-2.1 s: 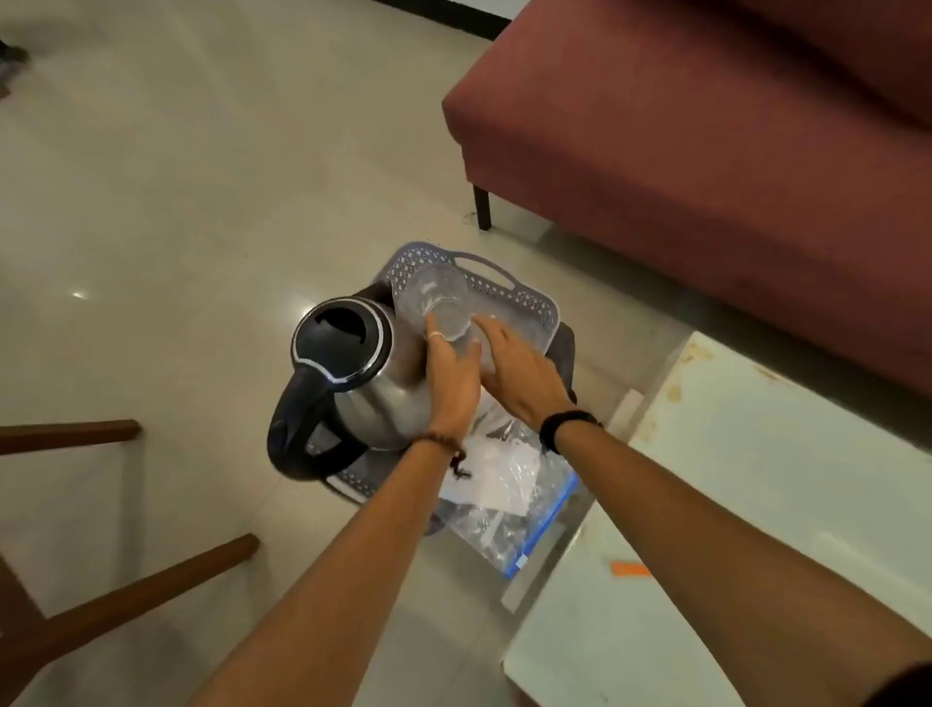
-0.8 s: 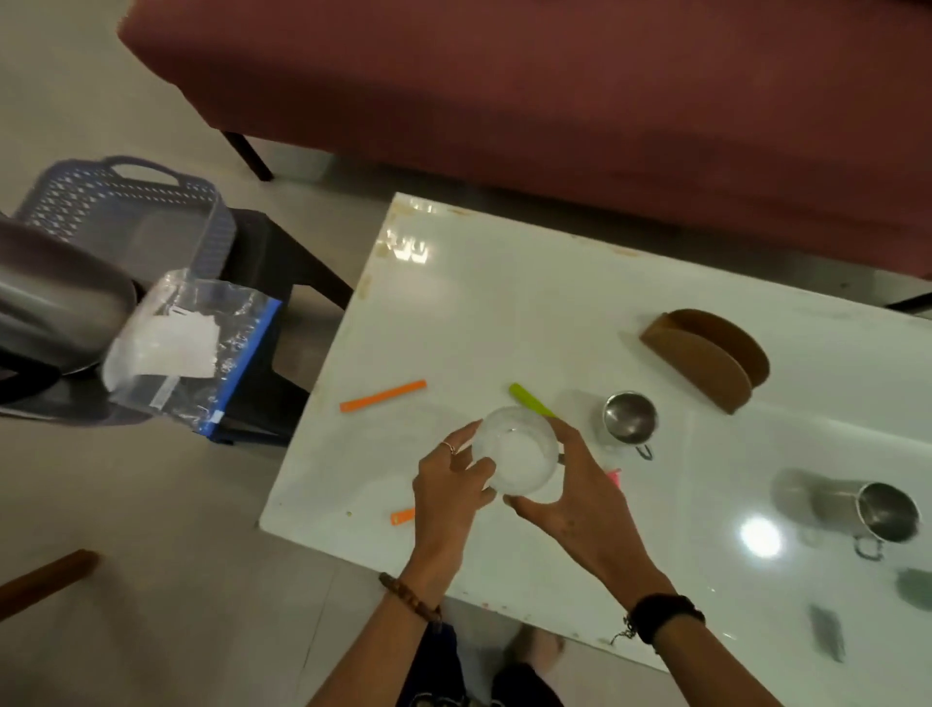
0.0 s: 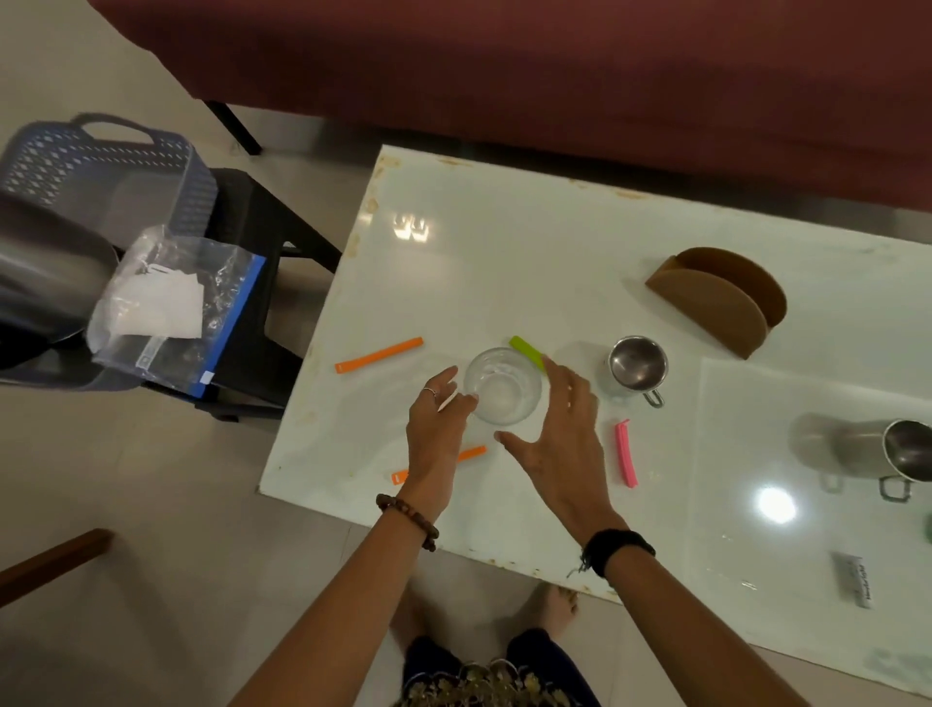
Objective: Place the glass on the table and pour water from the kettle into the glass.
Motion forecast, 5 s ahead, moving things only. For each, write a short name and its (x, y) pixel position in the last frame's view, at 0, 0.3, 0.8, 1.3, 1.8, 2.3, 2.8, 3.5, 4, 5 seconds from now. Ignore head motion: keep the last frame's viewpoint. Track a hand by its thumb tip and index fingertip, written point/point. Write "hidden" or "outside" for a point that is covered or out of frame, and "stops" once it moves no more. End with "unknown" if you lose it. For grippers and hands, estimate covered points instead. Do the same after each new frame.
steel electric kettle: (47, 277) (47, 277) (47, 277) outside outside (522, 449) (618, 518) (612, 506) (622, 494) (628, 500)
left hand: (472, 392)/(456, 367) (279, 398)/(289, 391) outside outside outside (394, 446)/(397, 416) (520, 426)/(479, 347) (514, 417)/(483, 351) (514, 423)/(483, 355) (507, 423)/(482, 356)
right hand: (496, 434)/(535, 356) (339, 433)/(341, 398) outside outside outside (481, 606)/outside (617, 541)/(677, 646) (552, 475)/(605, 553) (554, 455)/(601, 543) (548, 450)/(602, 521)

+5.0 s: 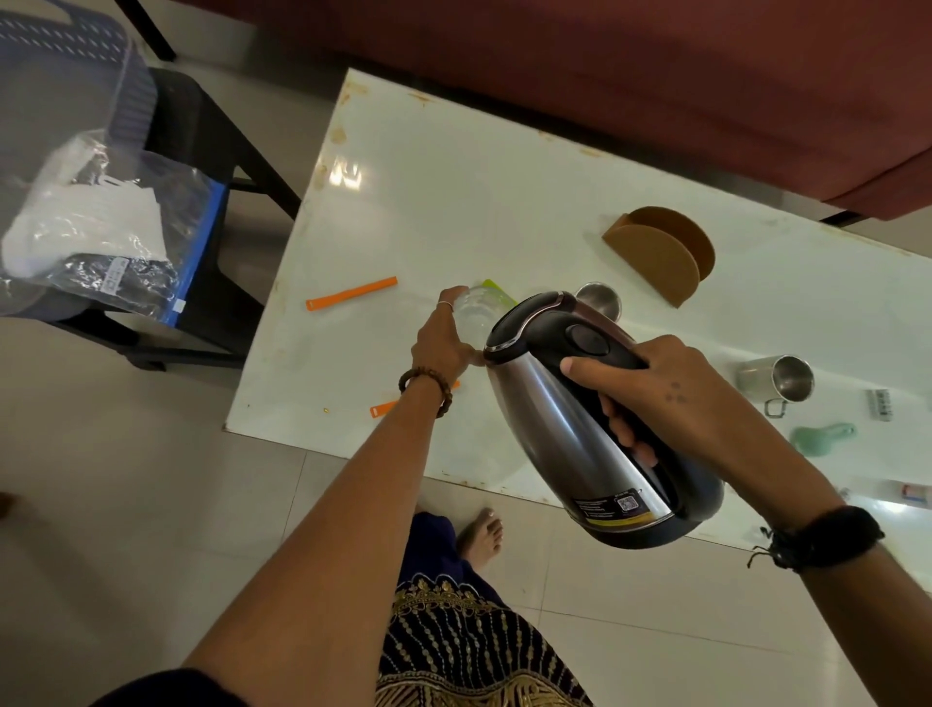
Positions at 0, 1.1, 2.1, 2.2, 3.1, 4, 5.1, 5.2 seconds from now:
clear drinking glass: (478, 315) (477, 313) (476, 312) (475, 312) (477, 310) (484, 304) (506, 335) (506, 335)
steel electric kettle: (597, 415) (601, 419) (604, 413) (603, 412) (598, 414) (585, 428) outside outside
left hand: (489, 356)/(465, 294) (487, 358)/(465, 293) (486, 356)/(465, 292) (487, 359)/(464, 294) (484, 356)/(463, 292) (481, 354)/(462, 291) outside outside
right hand: (561, 360)/(610, 410) (560, 362)/(610, 414) (556, 351)/(607, 397) (559, 355)/(606, 399) (554, 356)/(598, 396) (544, 363)/(595, 406) outside/(3, 372) outside

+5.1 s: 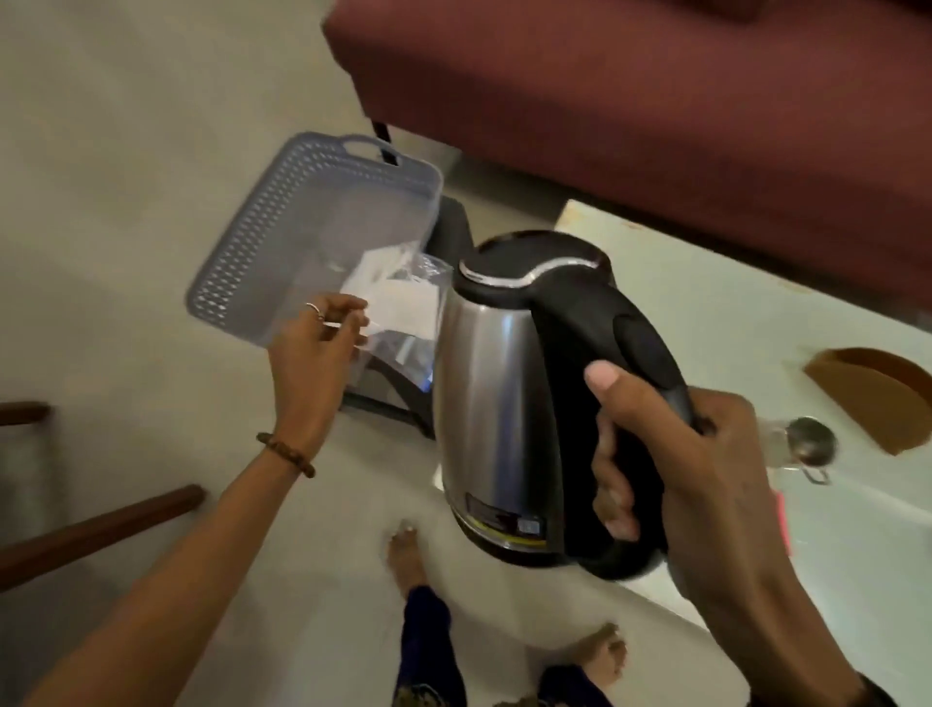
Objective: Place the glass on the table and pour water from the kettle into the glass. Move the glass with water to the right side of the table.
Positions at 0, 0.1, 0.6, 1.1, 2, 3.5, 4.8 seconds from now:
clear drinking glass: (772, 445) (772, 445) (772, 445) (772, 445) (772, 445) outside outside
steel electric kettle: (546, 396) (468, 345) (337, 194) (361, 238) (226, 243) stops
left hand: (357, 311)/(362, 305) (275, 294)/(283, 287) (188, 288)/(199, 273) (201, 279)/(206, 270) (611, 455)/(614, 418) outside outside
right hand: (594, 376)/(603, 470) (424, 287)/(448, 383) (176, 156)/(182, 199) (162, 259)/(193, 264) (705, 463)/(722, 447) outside outside

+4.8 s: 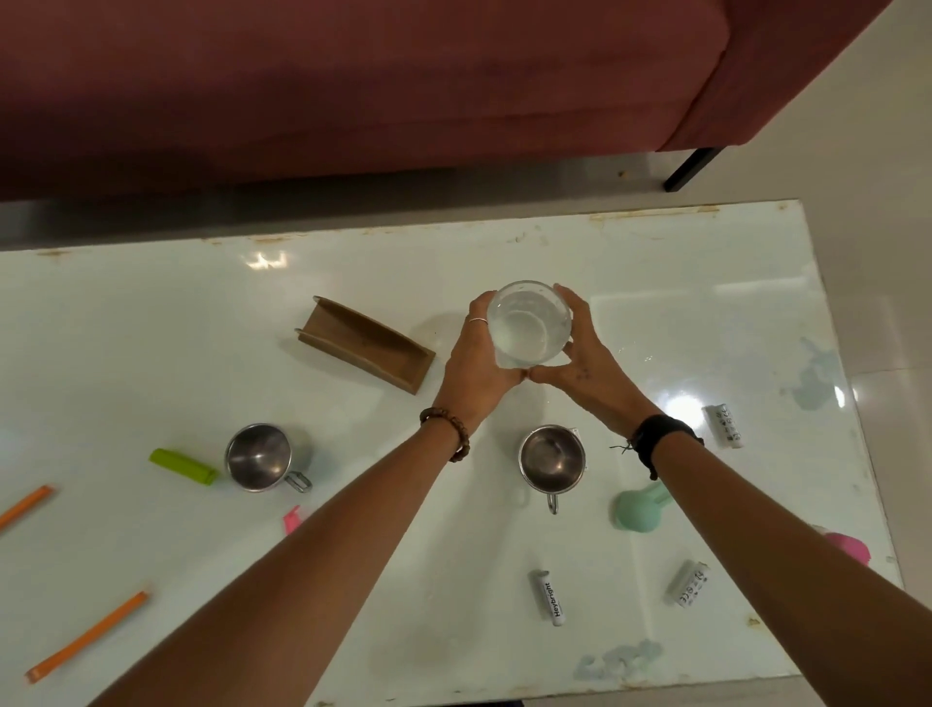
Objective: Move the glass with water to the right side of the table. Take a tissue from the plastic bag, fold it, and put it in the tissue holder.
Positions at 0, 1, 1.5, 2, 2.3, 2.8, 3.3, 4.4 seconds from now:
left hand: (544, 367)/(504, 294) (156, 521)/(170, 503) outside outside outside outside outside outside
right hand: (520, 373)/(550, 290) (180, 521)/(141, 491) outside outside outside outside (163, 567)/(172, 567) outside/(37, 688)

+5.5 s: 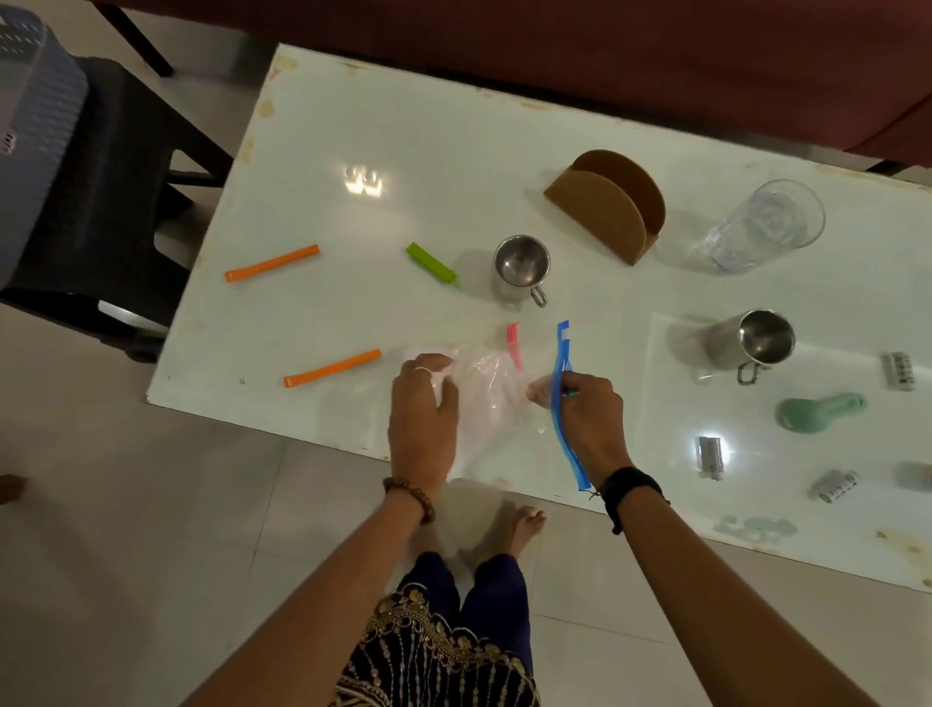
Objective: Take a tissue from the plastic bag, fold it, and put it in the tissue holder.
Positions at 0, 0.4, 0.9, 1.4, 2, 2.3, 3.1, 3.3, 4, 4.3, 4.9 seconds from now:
clear zip bag of tissues: (492, 405) (496, 413) (487, 426) stops
white tissue: (502, 401) (540, 411) (685, 353) (572, 332) (592, 336) (590, 343) (550, 319) (567, 321) (612, 345) (640, 287) (639, 152)
left hand: (445, 380)/(447, 360) (450, 422)/(447, 366) (447, 409)/(444, 351) (530, 282)/(596, 295) (559, 310)/(589, 306) (525, 311)/(555, 309) (547, 288)/(581, 278) (543, 272)/(585, 255) (565, 284)/(567, 265) (584, 254)/(583, 227) (589, 134)/(584, 128)
right hand: (546, 389)/(531, 391) (605, 396)/(598, 397) (703, 357)/(741, 345) (609, 383)/(601, 364) (626, 340)/(614, 309) (653, 354)/(644, 323) (567, 379)/(551, 317) (526, 385)/(535, 315) (638, 338)/(630, 305) (639, 348)/(650, 309) (683, 191)/(675, 172)

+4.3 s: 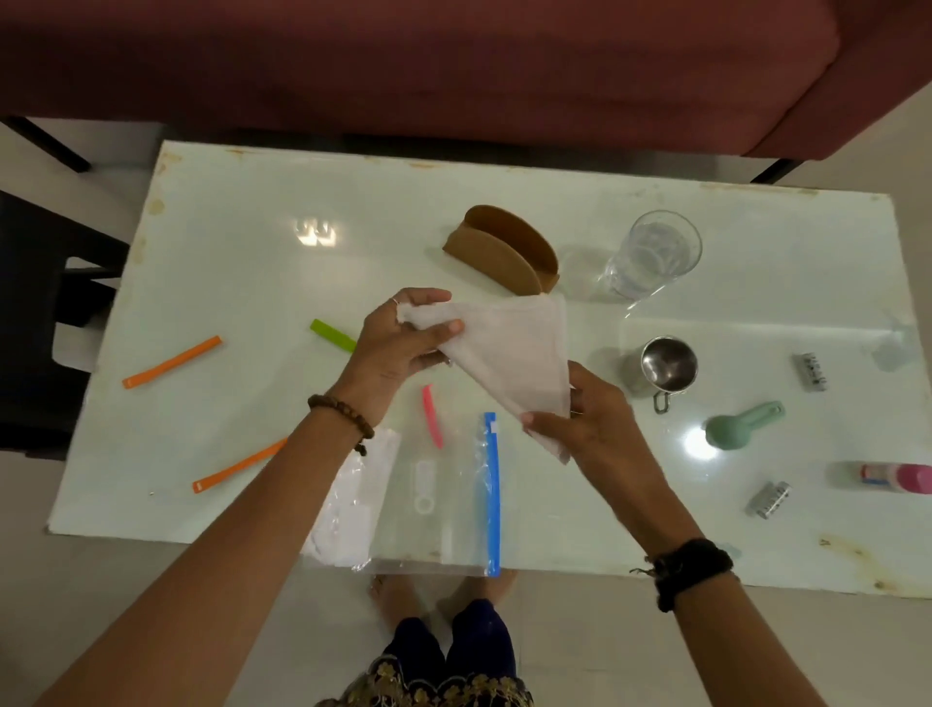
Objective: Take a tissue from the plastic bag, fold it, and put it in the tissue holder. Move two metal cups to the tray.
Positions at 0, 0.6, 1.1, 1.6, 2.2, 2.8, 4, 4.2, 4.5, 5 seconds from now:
white tissue: (510, 353) (512, 206) (509, 226) (519, 235) (550, 255) (548, 261) (548, 261) hidden hidden hidden
brown wooden tissue holder: (502, 251) (502, 251) (502, 251) (503, 249) (538, 268) (535, 271) (535, 271) (535, 271) hidden hidden
small steel cup: (420, 325) (420, 325) (420, 325) (420, 325) (420, 325) (420, 325) (131, 283) outside outside outside
small steel cup: (664, 364) (664, 364) (664, 364) (664, 364) (664, 364) (664, 364) (301, 299) (94, 246) outside outside
left hand: (457, 323)/(451, 297) (465, 195)/(461, 189) (448, 209)/(444, 175) (518, 260)/(499, 247) (532, 275)/(527, 261) (495, 379)/(487, 364) (142, 315)/(159, 320) outside outside outside
right hand: (520, 413)/(527, 371) (559, 238)/(550, 221) (554, 270)/(557, 237) (553, 262)/(539, 243) (566, 299)/(563, 265) (604, 374)/(587, 368) (297, 310)/(295, 340) (76, 254)/(85, 287) outside outside

